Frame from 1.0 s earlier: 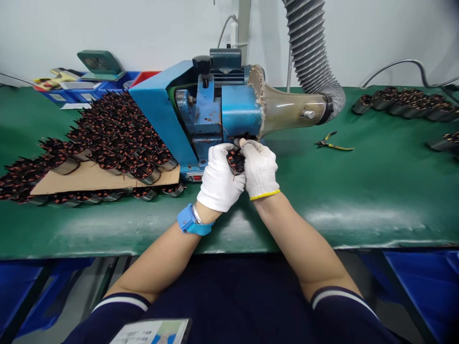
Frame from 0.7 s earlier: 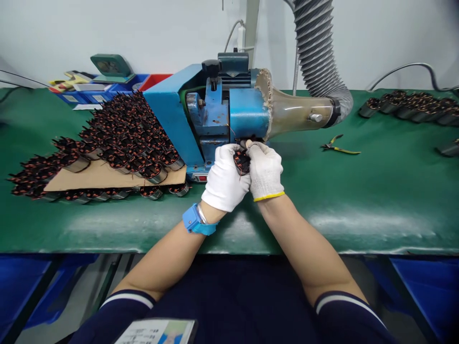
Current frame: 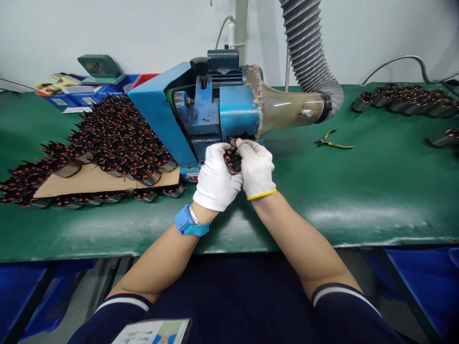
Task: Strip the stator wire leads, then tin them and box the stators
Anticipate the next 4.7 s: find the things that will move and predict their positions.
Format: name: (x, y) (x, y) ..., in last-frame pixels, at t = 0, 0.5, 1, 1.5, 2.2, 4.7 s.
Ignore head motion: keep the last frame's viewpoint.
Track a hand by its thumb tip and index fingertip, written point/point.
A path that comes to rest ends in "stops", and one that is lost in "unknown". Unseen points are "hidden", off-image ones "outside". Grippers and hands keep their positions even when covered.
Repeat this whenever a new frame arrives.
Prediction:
copper-wound black stator: (232, 161) (230, 186) (236, 178) (233, 161) (232, 159) hidden
left hand: (241, 169)/(229, 150) (238, 179)/(231, 171) (247, 185)/(233, 162) (241, 164)/(228, 146) (242, 163)/(228, 147) (43, 208)/(33, 206)
right hand: (239, 142)/(234, 146) (278, 151)/(270, 154) (242, 157)/(238, 156) (240, 140)/(236, 142) (242, 141)/(239, 142) unknown

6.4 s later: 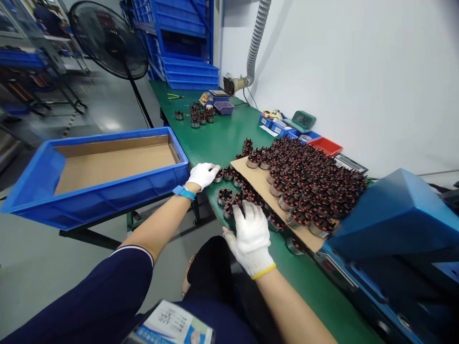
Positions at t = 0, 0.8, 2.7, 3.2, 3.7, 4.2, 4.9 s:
copper-wound black stator: (225, 199) (241, 227) (273, 260) (273, 260) (273, 260) outside outside
copper-wound black stator: (231, 211) (250, 245) (293, 273) stops
copper-wound black stator: (217, 175) (244, 204) (260, 235) (260, 235) hidden hidden hidden
copper-wound black stator: hidden hidden (231, 153) (226, 179) hidden hidden hidden
left hand: (221, 166)/(219, 168) (237, 255)/(246, 213) (237, 146)/(238, 146) (233, 175)/(232, 172) (279, 257)/(275, 229) outside outside
right hand: (225, 227)/(234, 205) (246, 257)/(249, 239) unknown

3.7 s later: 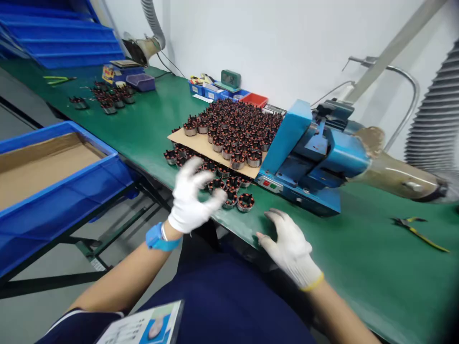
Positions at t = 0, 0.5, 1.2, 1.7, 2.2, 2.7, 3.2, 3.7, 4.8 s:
copper-wound black stator: (228, 197) (289, 233) (325, 254) (323, 216) (327, 180) (308, 212) (325, 181) (324, 182) (315, 208)
left hand: (223, 189)/(214, 170) (286, 243)/(294, 235) (340, 223)/(314, 238) (346, 244)/(332, 207) (342, 197)/(334, 183) (327, 160)/(315, 168) (341, 193)/(329, 178) (336, 196)/(332, 177) (334, 223)/(326, 195)
right hand: (260, 230)/(265, 213) (288, 252)/(280, 216) (310, 261)/(324, 230) (314, 217)/(339, 205) (318, 182)/(334, 182) (299, 207)/(319, 194) (321, 178)/(334, 179) (316, 184)/(335, 179) (362, 198)/(350, 200)

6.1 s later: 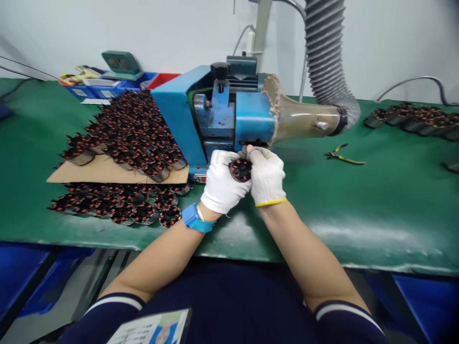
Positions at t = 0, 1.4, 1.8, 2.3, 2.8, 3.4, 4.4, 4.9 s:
copper-wound black stator: (241, 169) (252, 190) (249, 188) (244, 170) (247, 187) (250, 189) (249, 193) (241, 172)
left hand: (253, 174)/(239, 160) (264, 203)/(255, 173) (258, 194)/(250, 169) (245, 180)/(244, 154) (259, 195)/(248, 172) (267, 211)/(261, 177) (266, 200)/(252, 178) (248, 178)/(235, 160)

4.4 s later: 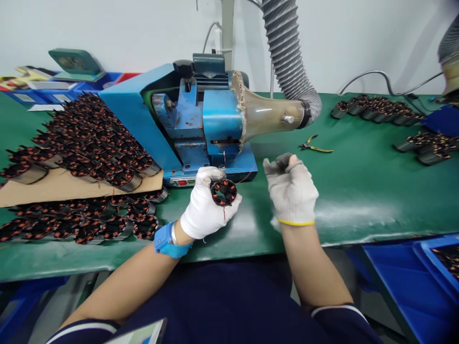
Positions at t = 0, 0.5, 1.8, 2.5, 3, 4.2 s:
copper-wound black stator: (223, 192) (215, 172) (187, 197) (214, 172) (211, 183) outside
left hand: (241, 197)/(223, 177) (223, 177)/(207, 160) (205, 200)/(202, 192) (225, 177)/(209, 160) (221, 185)/(206, 169) (30, 284)/(12, 266)
right hand: (284, 160)/(280, 166) (220, 150)/(218, 152) (208, 183)/(205, 182) (221, 156)/(220, 156) (220, 161)/(217, 160) unknown

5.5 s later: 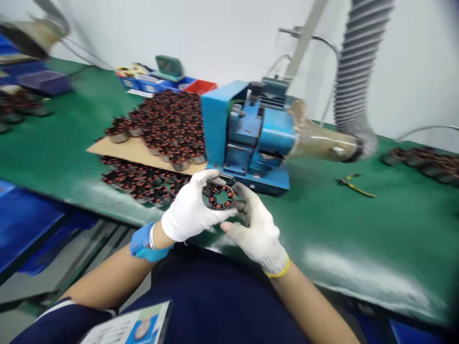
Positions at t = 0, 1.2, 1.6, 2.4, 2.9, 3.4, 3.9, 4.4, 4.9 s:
copper-wound black stator: (220, 197) (262, 180) (270, 163) (264, 188) (264, 187) (260, 196) (259, 202) (258, 195) (258, 191)
left hand: (234, 210)/(217, 174) (267, 188)/(260, 168) (268, 168)/(265, 155) (272, 200)/(267, 172) (258, 203)/(273, 180) (273, 213)/(264, 184) (269, 210)/(263, 185) (265, 202)/(260, 182) (263, 197)/(259, 179)

